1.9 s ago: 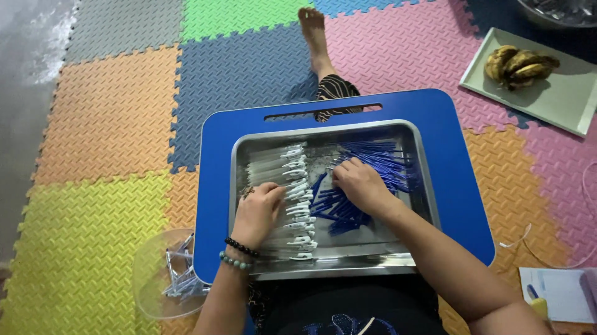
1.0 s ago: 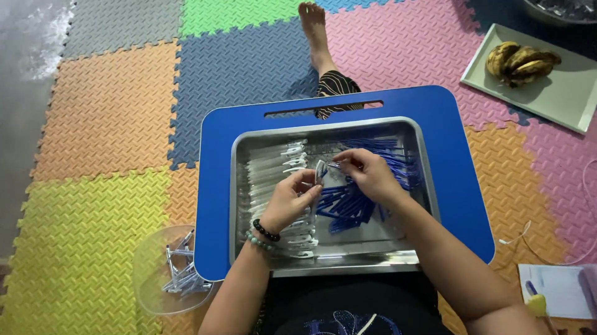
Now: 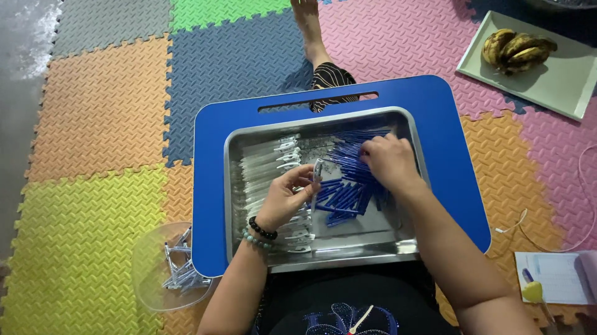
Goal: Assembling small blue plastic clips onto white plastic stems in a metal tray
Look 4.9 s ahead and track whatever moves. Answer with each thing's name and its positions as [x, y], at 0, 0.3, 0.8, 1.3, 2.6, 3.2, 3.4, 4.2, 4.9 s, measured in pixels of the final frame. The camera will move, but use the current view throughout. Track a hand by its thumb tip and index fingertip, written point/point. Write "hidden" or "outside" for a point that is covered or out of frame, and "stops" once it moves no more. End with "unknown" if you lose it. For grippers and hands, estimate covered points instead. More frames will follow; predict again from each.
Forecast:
thin blue ink refill: hidden [351, 151] [335, 150] hidden hidden hidden hidden hidden hidden
short blue plastic plunger: hidden hidden hidden hidden [318, 148] [335, 149] [325, 160] [336, 161] [334, 167]
left hand: [320, 185]/[317, 165] [320, 186]/[316, 165] [320, 186]/[316, 164] [327, 193]/[328, 174] [316, 180]/[312, 158] [323, 196]/[322, 179] [317, 188]/[314, 170] [324, 197]/[325, 177] [327, 195]/[327, 182]
right hand: [363, 157]/[365, 153] [362, 154]/[367, 151] [356, 139]/[351, 140] [354, 140]/[346, 142] [324, 154]/[323, 144] [340, 153]/[335, 144] [334, 159]/[330, 153] [336, 161]/[338, 145] [337, 160]/[338, 152]

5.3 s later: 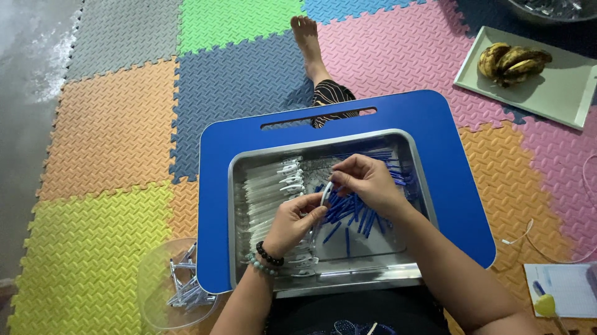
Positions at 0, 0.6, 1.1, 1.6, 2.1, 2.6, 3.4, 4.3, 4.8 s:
clear pen barrel with white clip: [323, 202] [324, 196] [326, 196] [334, 192] [333, 192] [335, 199] stops
right hand: [336, 173]/[335, 168] [337, 167]/[337, 171] [337, 168]/[337, 172] [344, 164]/[344, 169] [342, 163]/[343, 169] [347, 165]/[344, 169] [337, 167]/[335, 170] [340, 166]/[347, 182] [339, 167]/[347, 182]

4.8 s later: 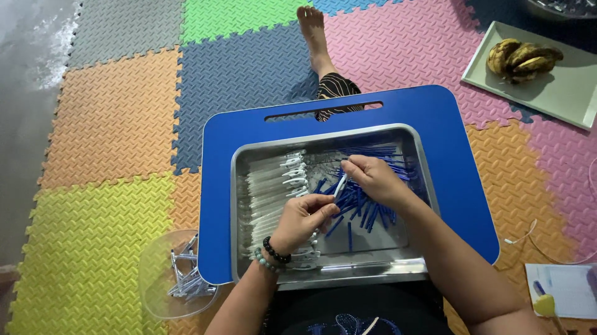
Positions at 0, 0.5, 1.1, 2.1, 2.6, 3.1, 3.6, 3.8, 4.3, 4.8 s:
clear pen barrel with white clip: [336, 195] [158, 212] hidden hidden hidden hidden hidden hidden hidden hidden
clear pen barrel with white clip: hidden hidden hidden [318, 187] [320, 194] [317, 194] [322, 204] [325, 206] [328, 203] [334, 207]
thin blue ink refill: hidden hidden hidden hidden hidden hidden [362, 178] [360, 164] [361, 162] [352, 170]
left hand: [336, 207]/[336, 198] [170, 229]/[163, 218] [157, 244]/[144, 232] [320, 189]/[321, 168] [323, 196]/[324, 175] [319, 198]/[318, 169] [325, 208]/[324, 179] [327, 210]/[327, 182] [330, 208]/[329, 183] [337, 213]/[338, 188]
right hand: [345, 162]/[353, 178] [363, 156]/[361, 158] [356, 161]/[363, 161] [339, 159]/[337, 155] [335, 171]/[330, 171] [376, 182]/[380, 173] [376, 180]/[383, 176] [372, 165]/[375, 161] [382, 129]/[376, 130] [369, 139]/[363, 137]

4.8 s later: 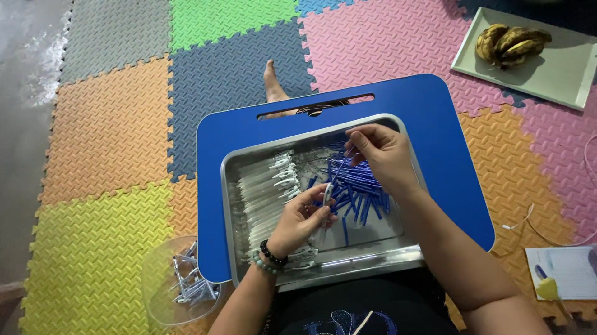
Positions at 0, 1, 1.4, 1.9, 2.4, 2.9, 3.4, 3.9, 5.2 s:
clear pen barrel with white clip: [326, 204] [317, 196] [317, 195] [318, 198] [318, 196] [323, 187] [321, 188] [322, 190] hidden
left hand: [329, 209]/[329, 185] [318, 198]/[320, 183] [319, 199]/[320, 182] [322, 201]/[322, 184] [320, 201]/[321, 184] [320, 200]/[323, 190] [319, 199]/[321, 190] [319, 200]/[323, 192] [261, 227]/[263, 220]
right hand: [354, 134]/[349, 132] [358, 184]/[360, 181] [324, 167]/[323, 140] [324, 165]/[325, 154] [324, 165]/[323, 158] [335, 154]/[334, 155] [331, 160]/[330, 162] [330, 162]/[332, 168] [322, 178]/[325, 176]

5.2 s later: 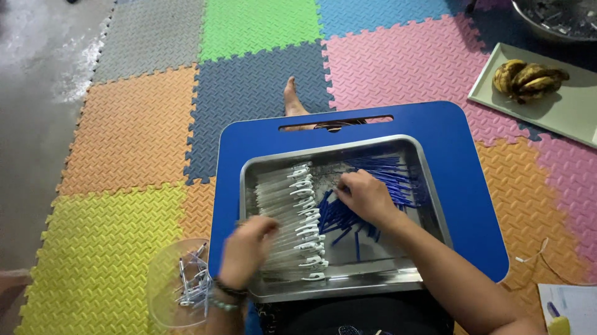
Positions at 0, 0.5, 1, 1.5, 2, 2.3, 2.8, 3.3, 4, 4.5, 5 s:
clear pen barrel with white clip: hidden [297, 236] [341, 206] [340, 208] [331, 205] [326, 203] [325, 203] [329, 208] [317, 198] [329, 208] [332, 214]
thin blue ink refill: hidden hidden hidden hidden hidden [366, 185] [346, 178] hidden hidden hidden hidden
left hand: [275, 235]/[277, 229] [304, 249]/[306, 238] [347, 208]/[342, 188] [344, 215]/[338, 193] [339, 209]/[332, 190] [333, 203]/[327, 187] [333, 202]/[329, 187] [340, 206]/[339, 193] [316, 197]/[309, 174] [329, 208]/[327, 182] [336, 215]/[335, 190]
right hand: [338, 193]/[341, 191] [344, 190]/[340, 181] [351, 176]/[353, 166] [342, 189]/[345, 181] [373, 178]/[373, 173] [380, 190]/[382, 187] [365, 172]/[362, 169] [360, 173]/[351, 174] [345, 187]/[340, 180] [342, 185]/[339, 181] [346, 185]/[349, 176]

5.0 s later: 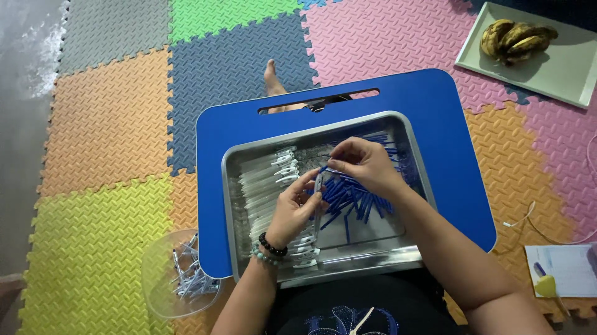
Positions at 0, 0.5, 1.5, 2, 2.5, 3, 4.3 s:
clear pen barrel with white clip: [317, 195] [319, 195] [319, 192] [319, 184] [317, 183] [315, 181] [166, 212]
left hand: [321, 195]/[319, 170] [322, 197]/[319, 171] [322, 194]/[322, 180] [320, 192]/[322, 181] [318, 191]/[319, 180] [317, 190]/[318, 180] [173, 224]/[167, 216]
right hand: [330, 164]/[332, 155] [328, 163]/[324, 147] [324, 166]/[325, 152] [328, 150]/[332, 139] [327, 148]/[325, 149] [325, 155]/[326, 158] [356, 143]/[350, 135]

